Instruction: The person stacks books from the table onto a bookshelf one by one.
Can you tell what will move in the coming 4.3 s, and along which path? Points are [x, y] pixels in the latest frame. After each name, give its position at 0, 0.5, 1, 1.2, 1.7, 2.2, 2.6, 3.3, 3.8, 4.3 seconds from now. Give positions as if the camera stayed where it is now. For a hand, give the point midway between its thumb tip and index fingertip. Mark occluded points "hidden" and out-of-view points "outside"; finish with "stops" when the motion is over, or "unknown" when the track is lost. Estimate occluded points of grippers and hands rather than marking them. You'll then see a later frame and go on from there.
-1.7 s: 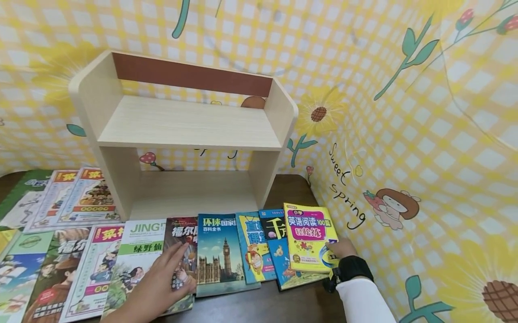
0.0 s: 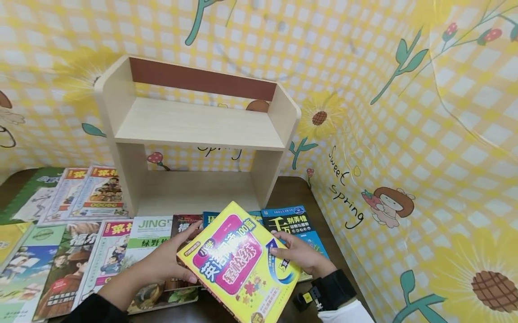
yellow book with pink title panel: [241, 264] [229, 260] [223, 240] [221, 227] [213, 182] [207, 165] [209, 158] [209, 141] [209, 134] [209, 127]
left hand: [194, 244] [186, 246] [177, 232] [173, 224] [165, 196] [159, 177] [163, 166] [166, 147] [174, 146] [178, 140]
right hand: [260, 245] [250, 239] [263, 209] [265, 203] [255, 193] [239, 179] [241, 170] [237, 154] [237, 148] [235, 142]

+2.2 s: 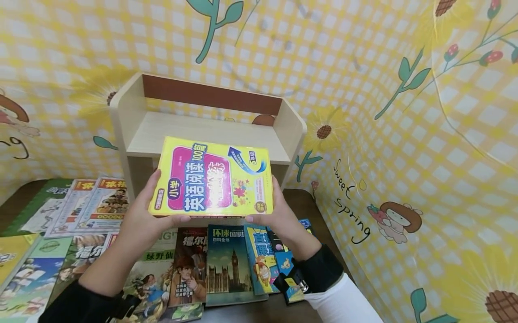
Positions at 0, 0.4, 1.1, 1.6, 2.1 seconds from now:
yellow book with pink title panel: [215, 178] [216, 170] [216, 153] [216, 147] [216, 140]
left hand: [167, 189] [171, 178] [174, 160] [182, 158] [186, 152]
right hand: [245, 191] [247, 182] [243, 166] [243, 160] [241, 154]

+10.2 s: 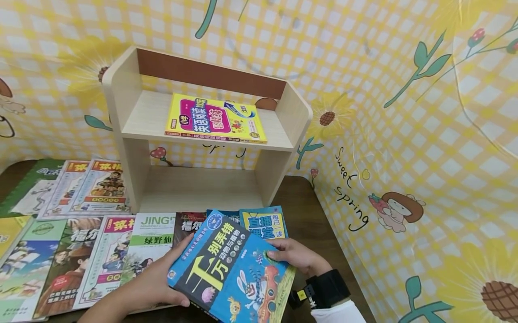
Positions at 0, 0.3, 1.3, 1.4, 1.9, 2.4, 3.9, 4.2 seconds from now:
blue and black book with cartoon rabbit: [234, 273] [230, 273] [210, 229] [208, 225] [204, 225] [205, 222] [203, 214] [203, 213]
left hand: [186, 258] [183, 260] [164, 237] [162, 236] [158, 237] [160, 234] [168, 224] [166, 225]
right hand: [254, 246] [251, 243] [244, 224] [241, 225] [235, 232] [234, 231] [230, 224] [231, 223]

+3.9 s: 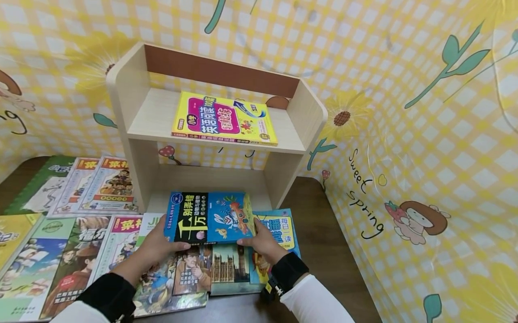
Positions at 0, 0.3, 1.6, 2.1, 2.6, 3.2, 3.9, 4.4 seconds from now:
blue and black book with cartoon rabbit: [210, 216] [210, 215] [212, 200] [213, 195] [213, 190] stops
left hand: [175, 226] [173, 226] [173, 213] unknown
right hand: [237, 227] [238, 226] [236, 210] unknown

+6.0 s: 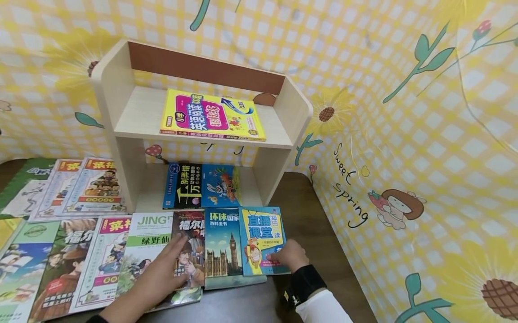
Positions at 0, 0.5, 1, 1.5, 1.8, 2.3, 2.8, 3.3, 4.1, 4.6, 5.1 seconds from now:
light blue book with yellow title panel: [265, 240] [265, 243] [266, 248] [264, 248] [266, 250] [243, 267] [226, 281] [226, 279] [220, 250] [215, 223] [213, 211]
left hand: [183, 254] [200, 264] [201, 269] [197, 268] [195, 264] [189, 251] [184, 248] [182, 251] [173, 238] [162, 226] [158, 212]
right hand: [267, 252] [268, 252] [268, 250] [271, 247] [276, 243] [259, 243] [246, 246] [242, 241] [250, 217] [245, 215] [243, 210]

